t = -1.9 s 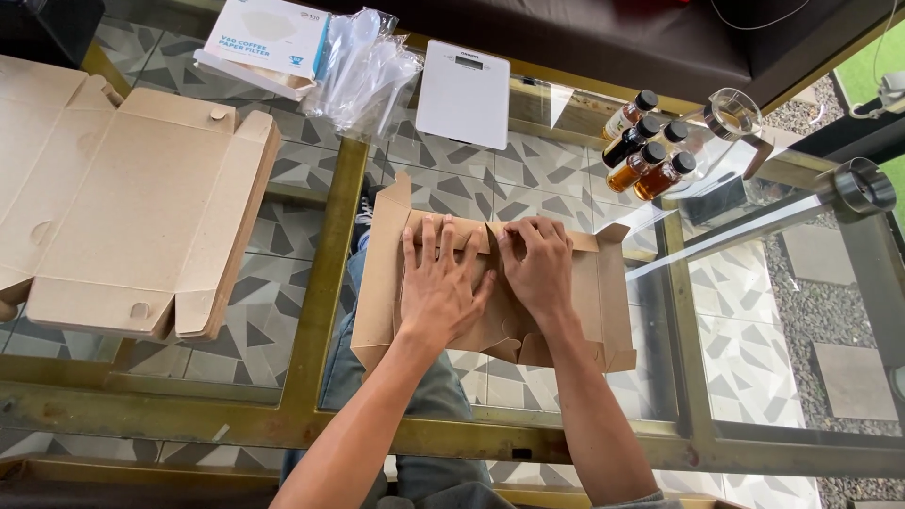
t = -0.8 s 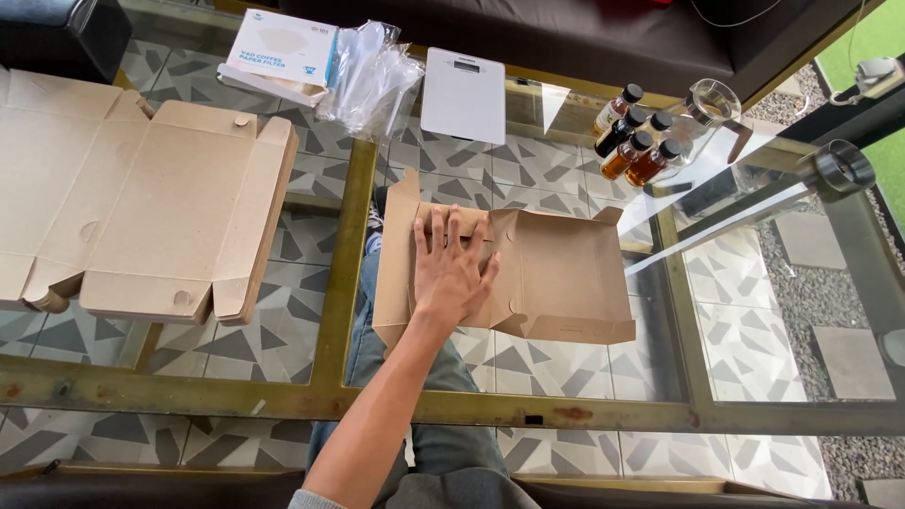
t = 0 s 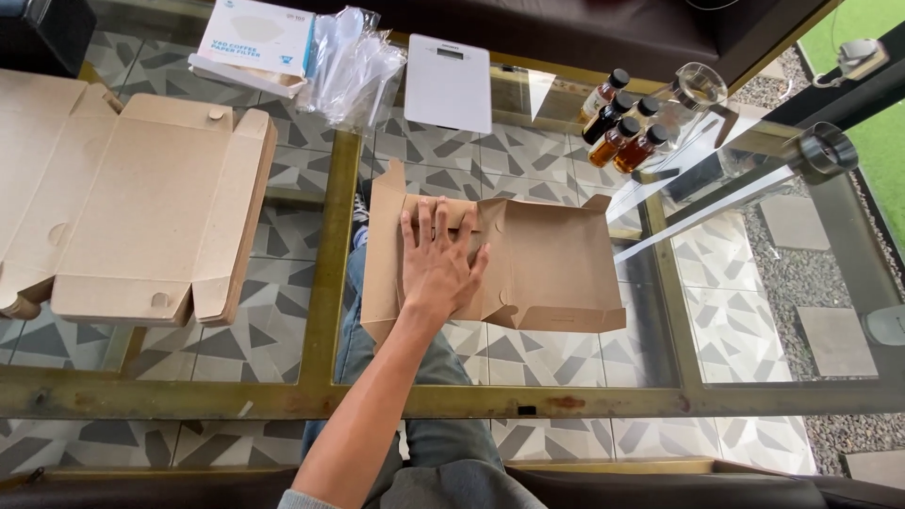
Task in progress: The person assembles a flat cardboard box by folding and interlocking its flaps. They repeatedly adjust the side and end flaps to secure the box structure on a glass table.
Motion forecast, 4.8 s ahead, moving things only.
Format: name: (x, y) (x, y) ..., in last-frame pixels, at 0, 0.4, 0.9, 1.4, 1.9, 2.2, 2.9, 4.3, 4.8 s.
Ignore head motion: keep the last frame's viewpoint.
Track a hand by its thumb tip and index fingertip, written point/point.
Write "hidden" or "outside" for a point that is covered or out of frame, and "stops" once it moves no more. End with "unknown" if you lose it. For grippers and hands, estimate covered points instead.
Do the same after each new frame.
left hand: (486, 244)/(473, 211) (487, 246)/(473, 210) (488, 246)/(471, 212) (489, 247)/(475, 199) (476, 259)/(467, 206) (475, 251)/(469, 201) (481, 251)/(463, 200) (482, 245)/(448, 194) (482, 247)/(449, 195)

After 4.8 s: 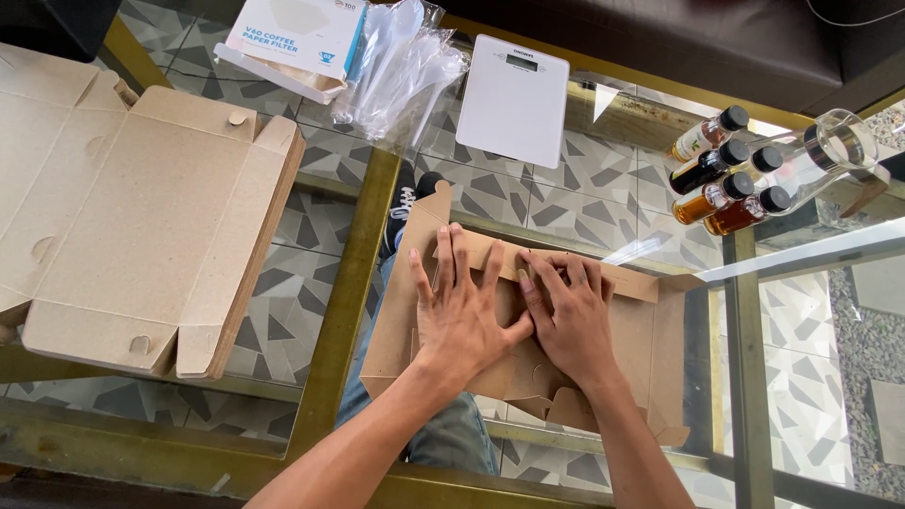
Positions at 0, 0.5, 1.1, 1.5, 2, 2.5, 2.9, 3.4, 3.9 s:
left hand: (525, 318)/(495, 246) (527, 321)/(500, 251) (526, 323)/(511, 256) (528, 320)/(518, 256) (530, 317)/(521, 254) (532, 315)/(514, 251) (531, 318)/(504, 247) (527, 322)/(496, 249) (529, 316)/(485, 242)

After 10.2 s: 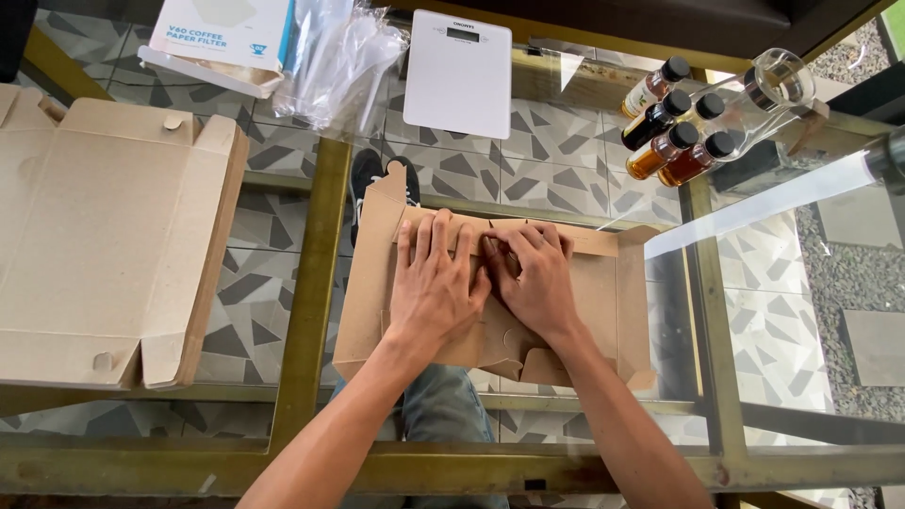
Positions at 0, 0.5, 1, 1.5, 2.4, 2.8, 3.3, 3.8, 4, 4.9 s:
partly folded brown cardboard box: (495, 297) (494, 274) stops
left hand: (482, 277)/(467, 231) (479, 250)/(463, 209) (473, 250)/(465, 206) (473, 252)/(468, 206) (474, 256)/(467, 207) (473, 253)/(467, 204) (473, 252)/(466, 206) (472, 253)/(467, 206) (472, 254)/(468, 203) (472, 254)/(457, 201)
right hand: (488, 249)/(485, 235) (483, 227)/(484, 209) (481, 230)/(481, 213) (486, 232)/(481, 211) (479, 227)/(480, 211) (482, 232)/(480, 211) (484, 227)/(483, 209) (480, 227)/(482, 208) (480, 230)/(480, 212) (478, 235)/(480, 210)

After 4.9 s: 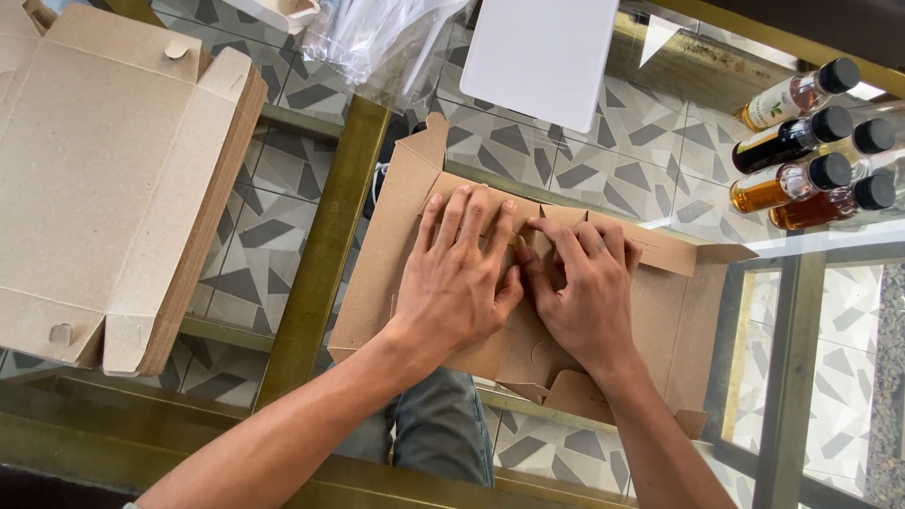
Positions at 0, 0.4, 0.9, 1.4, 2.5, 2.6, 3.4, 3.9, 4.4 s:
left hand: (511, 275)/(506, 205) (512, 273)/(507, 204) (509, 274)/(506, 206) (510, 274)/(509, 206) (511, 274)/(508, 208) (512, 274)/(509, 209) (512, 276)/(534, 217) (513, 280)/(507, 211) (514, 279)/(504, 210)

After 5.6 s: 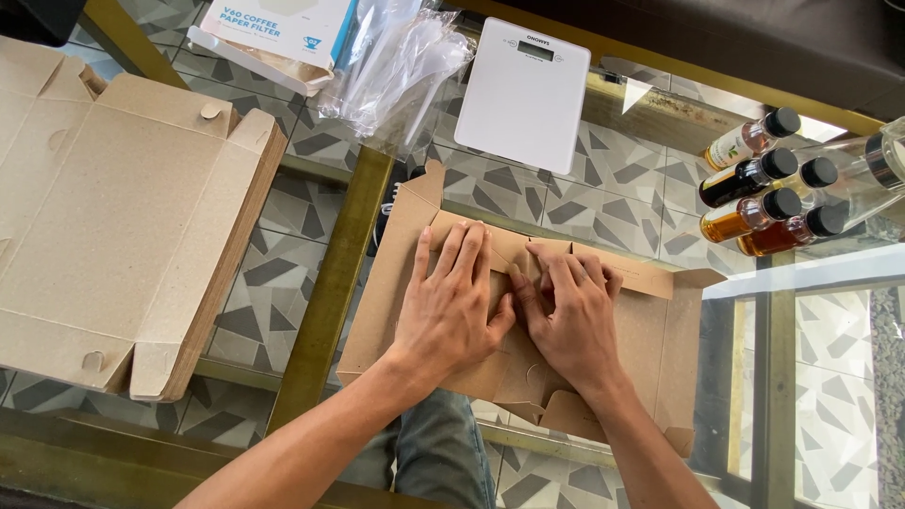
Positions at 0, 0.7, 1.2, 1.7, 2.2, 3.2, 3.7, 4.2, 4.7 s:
left hand: (504, 305)/(484, 237) (502, 306)/(487, 232) (504, 306)/(485, 237) (504, 308)/(494, 240) (505, 307)/(496, 240) (500, 303)/(493, 254) (498, 306)/(499, 252) (499, 305)/(511, 246) (500, 305)/(501, 243)
right hand: (518, 275)/(526, 248) (516, 280)/(520, 291) (514, 285)/(520, 283) (514, 285)/(520, 281) (511, 286)/(520, 283) (520, 273)/(534, 252) (516, 286)/(521, 264) stops

